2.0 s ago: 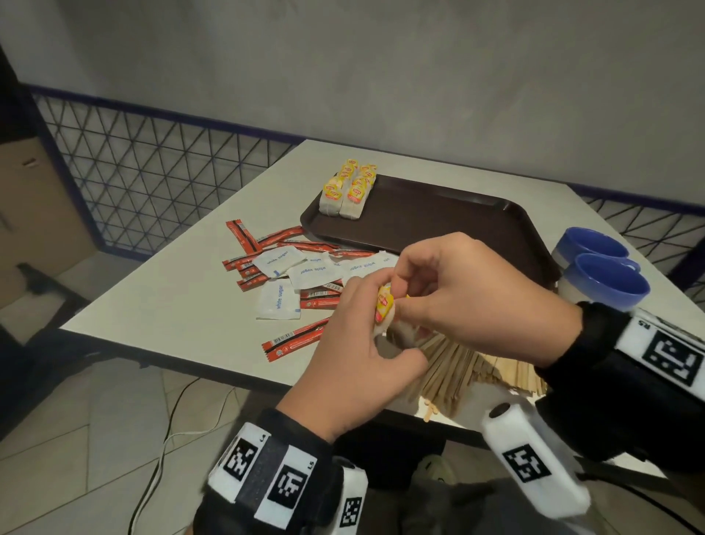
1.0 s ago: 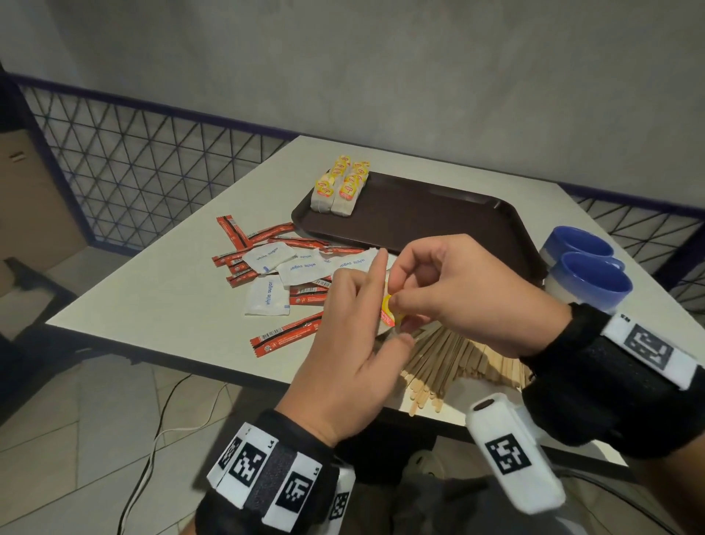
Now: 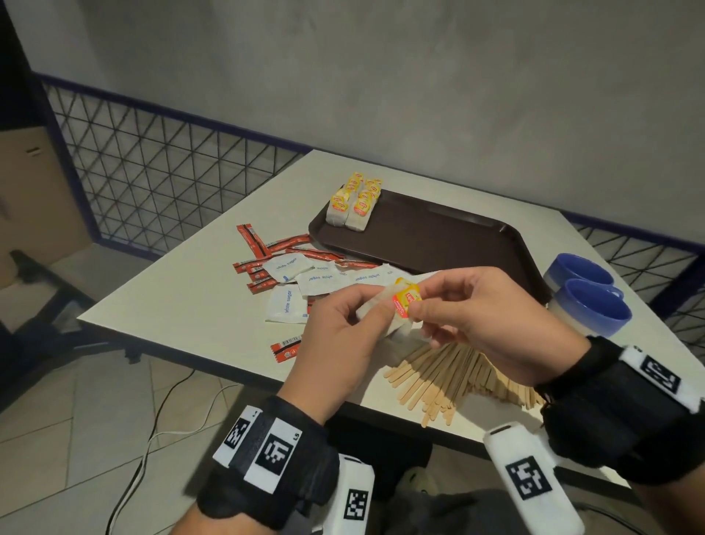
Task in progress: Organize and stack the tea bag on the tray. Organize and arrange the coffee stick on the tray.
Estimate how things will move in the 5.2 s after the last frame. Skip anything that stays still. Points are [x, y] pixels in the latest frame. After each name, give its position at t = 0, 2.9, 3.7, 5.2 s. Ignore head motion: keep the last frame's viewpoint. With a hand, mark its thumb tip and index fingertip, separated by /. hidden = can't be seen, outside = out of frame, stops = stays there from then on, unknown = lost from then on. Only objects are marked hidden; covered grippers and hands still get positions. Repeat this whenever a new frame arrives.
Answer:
tea bag with yellow tag: [394, 306] [355, 218] stops
pair of red coffee sticks: [332, 303] [332, 303] [332, 303] [364, 321]
red coffee stick: [289, 349] [289, 349] [289, 349] [354, 333]
left hand: [392, 296]/[404, 299] [237, 273]/[240, 280] [339, 340]/[330, 332] [355, 331]/[344, 288]
right hand: [408, 313]/[407, 308] [344, 199]/[348, 181] [527, 388]/[525, 381] [557, 368]/[553, 369]

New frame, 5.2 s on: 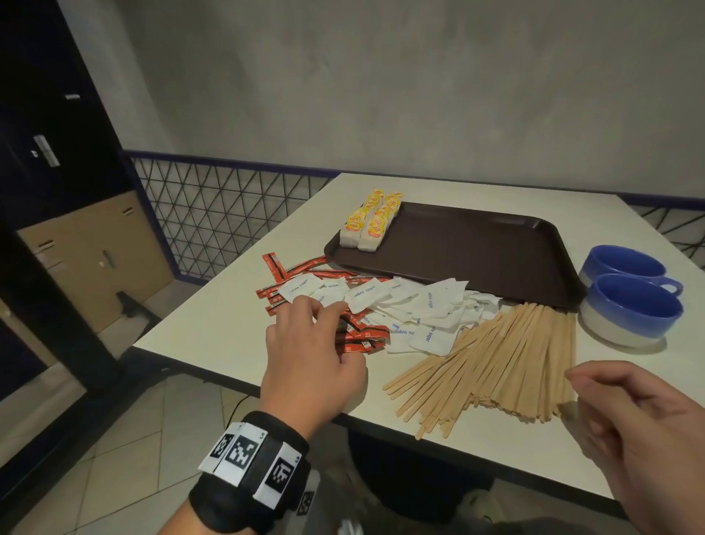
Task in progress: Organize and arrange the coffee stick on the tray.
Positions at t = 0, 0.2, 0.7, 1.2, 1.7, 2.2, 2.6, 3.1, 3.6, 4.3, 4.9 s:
pair of red coffee sticks: [363, 335] [373, 349] [378, 372] [372, 345] [446, 336] [481, 374] [489, 387] [484, 394] [500, 383] [455, 315] [469, 289]
red coffee stick: [355, 347] hidden hidden hidden [432, 307] [474, 340] [477, 350] [480, 347] [437, 316] [429, 305] [391, 297]
left hand: [353, 345]/[347, 304] [357, 345]/[357, 327] [366, 359]/[374, 341] [353, 342]/[354, 329] [435, 333]/[444, 356] [480, 361]/[487, 382] [476, 369]/[490, 368] [476, 368]/[485, 397] [430, 336]/[457, 351] [438, 325]/[460, 342] [410, 310]/[431, 317]
right hand: [559, 376]/[561, 378] [568, 383]/[563, 381] [560, 374]/[566, 376] [568, 383]/[563, 379] [528, 369]/[522, 374] [486, 376]/[489, 349] [506, 374]/[508, 357] [496, 389]/[494, 363] [539, 379]/[520, 369] [457, 307]/[452, 295] [487, 319]/[478, 319]

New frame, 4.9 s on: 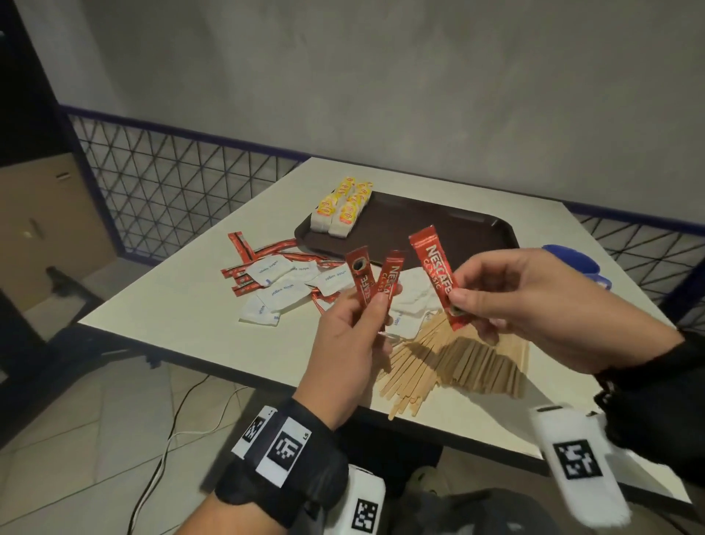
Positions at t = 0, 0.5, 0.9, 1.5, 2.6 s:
pair of red coffee sticks: [439, 276] [404, 274] [411, 246] hidden hidden
red coffee stick: [363, 281] [362, 301] [314, 276] hidden hidden
left hand: [383, 294]/[403, 301] [392, 291]/[405, 309] [350, 285]/[364, 303] unknown
right hand: [457, 302]/[448, 303] [400, 301]/[389, 299] [415, 266]/[413, 268] unknown

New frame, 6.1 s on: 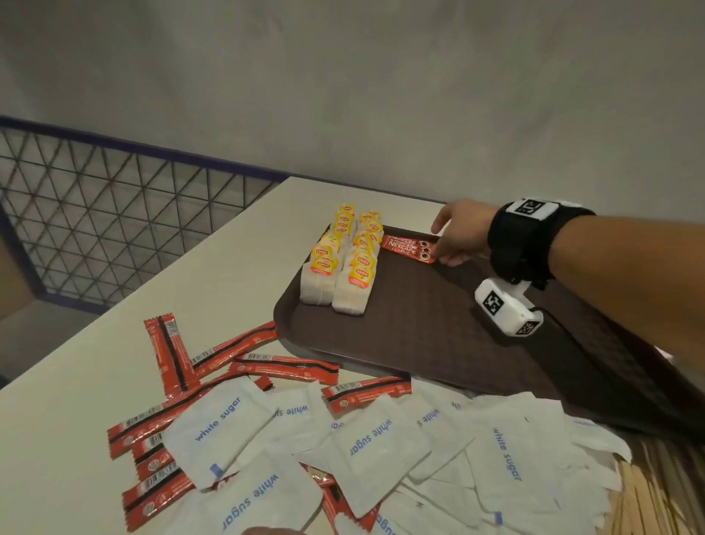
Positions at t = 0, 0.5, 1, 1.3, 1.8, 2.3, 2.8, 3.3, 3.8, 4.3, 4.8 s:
red coffee stick: [367, 393] [367, 393] [349, 379] [345, 341] hidden hidden hidden hidden hidden hidden [413, 330]
red coffee stick: [334, 496] [334, 496] [334, 496] [334, 496] [334, 496] [334, 496] [334, 496] [334, 496] [374, 491] [384, 481] [394, 455]
right hand: [437, 257]/[434, 239] [422, 258]/[430, 245] [364, 389]/[343, 380] [353, 389]/[357, 374] [382, 512]/[361, 461] [333, 490]/[306, 428] [413, 444]/[413, 459] [423, 507]/[390, 453] [367, 503]/[346, 481] [412, 488]/[401, 507] [397, 461]/[405, 440]

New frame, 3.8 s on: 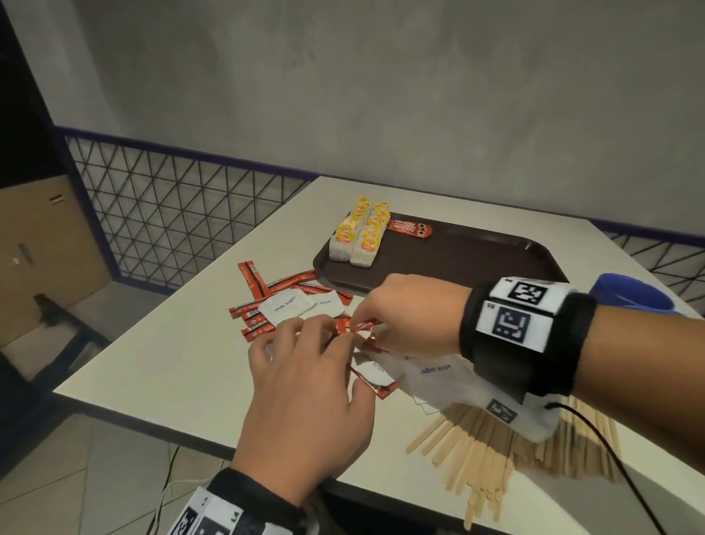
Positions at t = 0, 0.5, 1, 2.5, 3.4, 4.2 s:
red coffee stick: hidden hidden [363, 342] [389, 297] [388, 358] [367, 352]
red coffee stick: hidden hidden [397, 267] [434, 270] [383, 306] [378, 310]
red coffee stick: [369, 340] [374, 332] [376, 308] [385, 329] [406, 380] [382, 370]
left hand: [357, 379]/[356, 357] [356, 374]/[345, 373] [333, 348]/[343, 356] [345, 340]/[341, 314] [363, 358]/[359, 332] [353, 354]/[352, 344]
right hand: [364, 340]/[355, 336] [388, 336]/[381, 341] [376, 308]/[381, 302] [391, 302]/[388, 295] [346, 361]/[349, 352] [358, 367]/[351, 353]

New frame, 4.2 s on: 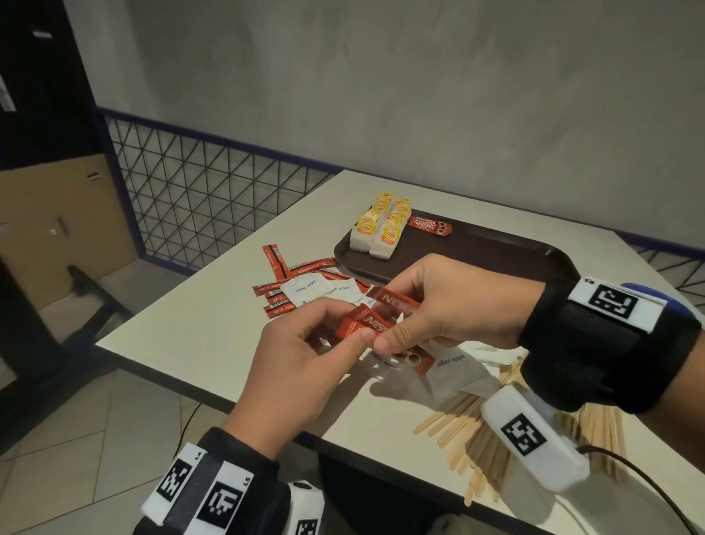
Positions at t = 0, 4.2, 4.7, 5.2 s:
red coffee stick: [383, 333] hidden [349, 312] hidden
red coffee stick: [394, 300] hidden [417, 224] [417, 224]
red coffee stick: [397, 351] hidden [346, 298] hidden

